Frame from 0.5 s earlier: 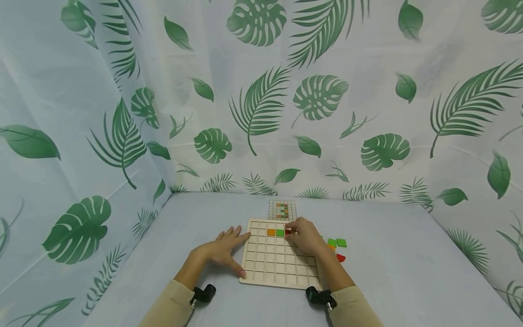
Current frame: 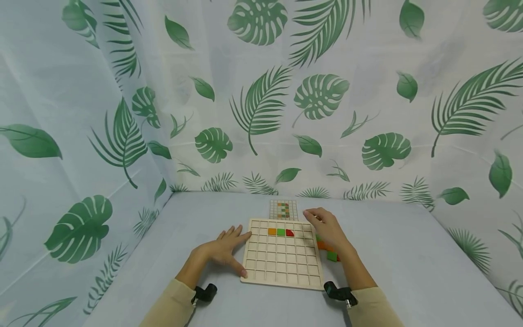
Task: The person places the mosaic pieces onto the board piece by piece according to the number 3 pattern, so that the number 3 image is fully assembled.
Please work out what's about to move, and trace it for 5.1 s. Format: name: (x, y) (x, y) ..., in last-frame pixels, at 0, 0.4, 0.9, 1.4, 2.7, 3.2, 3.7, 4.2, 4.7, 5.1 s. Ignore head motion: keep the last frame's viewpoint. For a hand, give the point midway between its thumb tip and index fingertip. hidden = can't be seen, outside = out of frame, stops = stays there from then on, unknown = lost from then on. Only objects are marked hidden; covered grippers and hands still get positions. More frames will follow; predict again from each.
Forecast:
green square tile: (319, 239) (319, 239) (319, 239) (319, 239) (319, 239) (321, 237) (320, 236) (319, 227) (314, 225) (309, 226)
right hand: (312, 212) (319, 211) (323, 216) (326, 227) (326, 237) (327, 237) (327, 234) (326, 225) (322, 223) (318, 222)

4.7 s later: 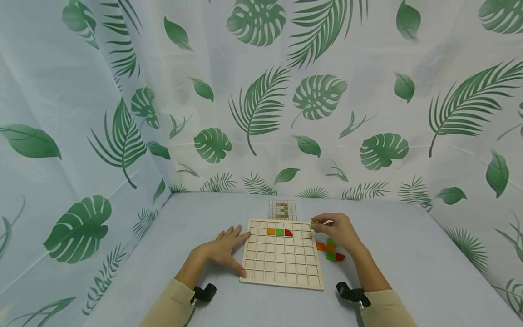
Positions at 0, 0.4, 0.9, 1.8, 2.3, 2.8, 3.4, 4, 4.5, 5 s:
green square tile: (313, 225) (308, 225) (303, 227) (292, 233) (290, 236) (289, 237) stops
right hand: (321, 223) (317, 222) (311, 223) (299, 228) (298, 232) (297, 234) (296, 235) stops

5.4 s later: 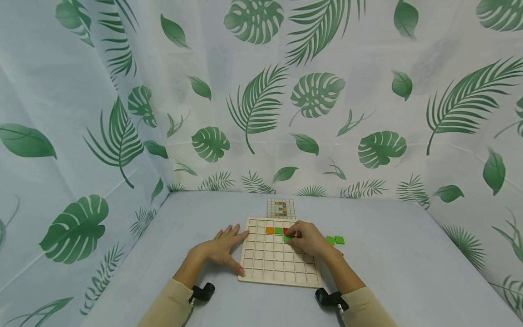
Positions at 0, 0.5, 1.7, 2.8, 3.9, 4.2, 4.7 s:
orange square tile: hidden hidden (319, 245) (319, 245) (319, 244) (319, 241) (320, 233)
right hand: (294, 238) (295, 238) (320, 224) (323, 235) (325, 243) (325, 242) (327, 232)

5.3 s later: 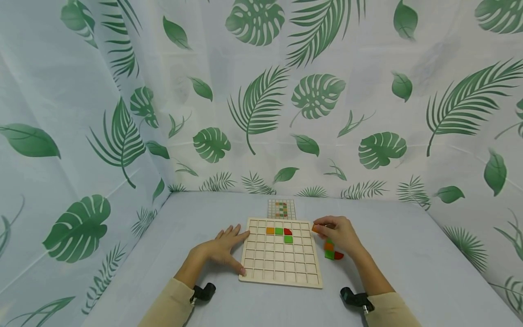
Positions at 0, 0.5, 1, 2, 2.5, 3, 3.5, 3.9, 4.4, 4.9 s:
orange square tile: (315, 228) (309, 226) (302, 226) (293, 232) (291, 239) (291, 242) (290, 244) stops
right hand: (323, 225) (317, 222) (309, 222) (301, 229) (300, 235) (298, 238) (298, 239) (297, 242) (296, 244) (296, 246)

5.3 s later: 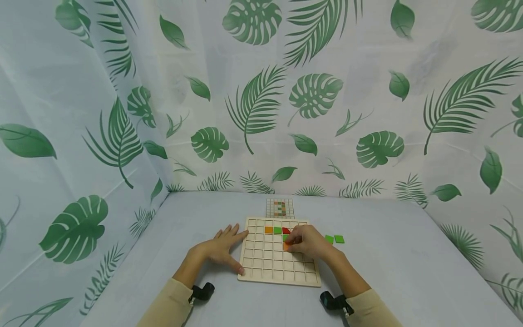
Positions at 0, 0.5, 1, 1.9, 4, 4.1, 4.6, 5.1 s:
green square tile: (339, 239) (339, 239) (339, 239) (339, 239) (339, 239) (338, 239) (340, 238) (335, 228)
right hand: (294, 247) (295, 243) (302, 231) (322, 219) (344, 239) (344, 239) (345, 240) (340, 228)

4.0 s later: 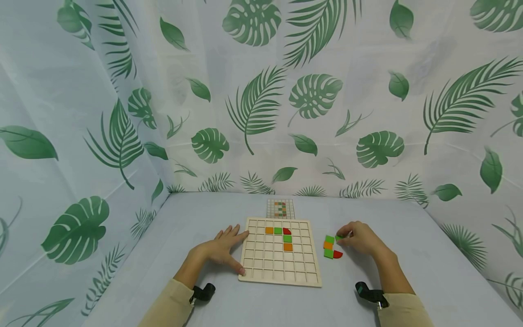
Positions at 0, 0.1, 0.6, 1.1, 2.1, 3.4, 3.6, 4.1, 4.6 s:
green square tile: (338, 239) (338, 239) (340, 238) (336, 229) (328, 225) (297, 224) (295, 225) (289, 233) (285, 237)
right hand: (345, 239) (345, 239) (345, 240) (340, 228) (334, 223) (306, 224) (303, 225) (297, 231) (293, 234)

